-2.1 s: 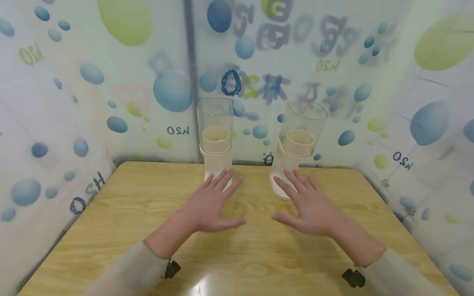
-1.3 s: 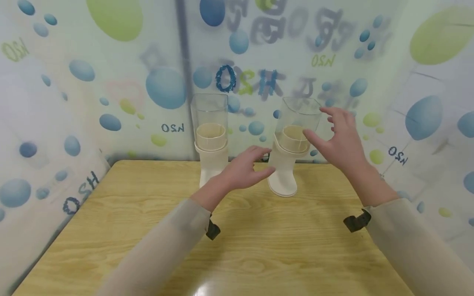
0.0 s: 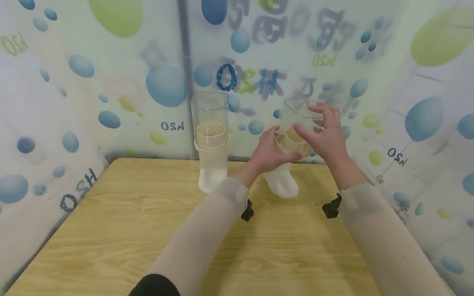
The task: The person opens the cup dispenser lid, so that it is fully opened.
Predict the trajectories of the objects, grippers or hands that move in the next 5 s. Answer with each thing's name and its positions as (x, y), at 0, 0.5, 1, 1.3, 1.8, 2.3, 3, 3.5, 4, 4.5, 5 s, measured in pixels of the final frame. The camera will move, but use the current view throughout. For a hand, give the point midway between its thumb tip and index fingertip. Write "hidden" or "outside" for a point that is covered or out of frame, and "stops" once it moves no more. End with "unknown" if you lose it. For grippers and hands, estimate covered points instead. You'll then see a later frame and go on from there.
clear plastic dispenser lid: (299, 127) (302, 129) (303, 128) (302, 127) (299, 127) (298, 128) (299, 128) (297, 128) (300, 127) (301, 123) (332, 112)
right hand: (298, 116) (301, 118) (303, 118) (302, 117) (299, 112) (295, 111) (296, 110) (293, 110) (295, 109) (298, 108) (336, 95)

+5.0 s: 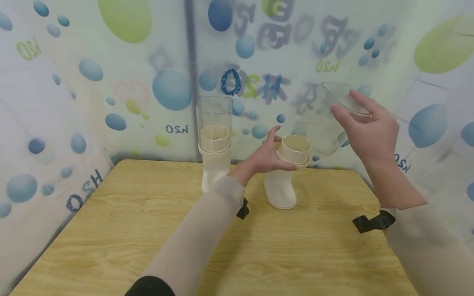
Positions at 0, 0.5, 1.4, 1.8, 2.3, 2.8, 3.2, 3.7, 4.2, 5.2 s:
clear plastic dispenser lid: (335, 118) (359, 132) (341, 172) (337, 175) stops
left hand: (284, 145) (283, 149) (284, 149) (284, 148) (285, 146) (285, 145) (283, 145) (275, 160) (252, 180) (196, 157)
right hand: (339, 101) (365, 113) (341, 159) (340, 164) (336, 162) (335, 160) (339, 159) (343, 158) (307, 176) (239, 138)

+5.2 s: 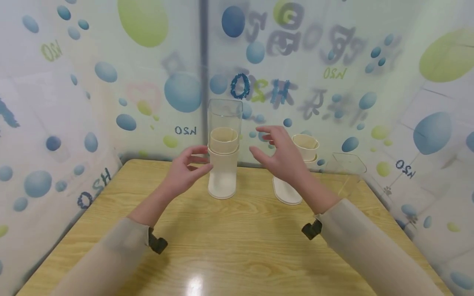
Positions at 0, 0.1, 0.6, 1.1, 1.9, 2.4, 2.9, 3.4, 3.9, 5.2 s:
clear plastic dispenser lid: (224, 126) (224, 126) (224, 126) (225, 127) (227, 131) (228, 132) (227, 132) (227, 132) (229, 130) (239, 123)
left hand: (206, 157) (204, 153) (211, 140) (216, 137) (219, 145) (222, 147) (223, 146) (223, 147) (223, 147) (219, 145)
right hand: (250, 139) (245, 131) (226, 115) (224, 119) (228, 122) (230, 122) (223, 119) (221, 116) (223, 114) (243, 102)

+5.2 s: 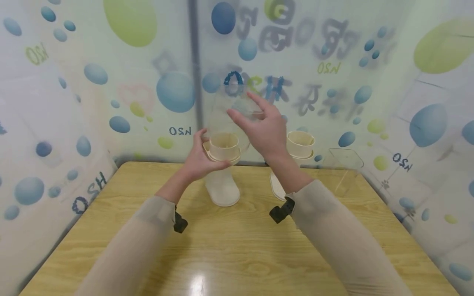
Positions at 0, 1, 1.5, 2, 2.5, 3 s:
clear plastic dispenser lid: (233, 122) (270, 137) (288, 161) (311, 185) (337, 198) (359, 201)
right hand: (234, 100) (276, 123) (289, 150) (312, 172) (338, 182) (362, 184)

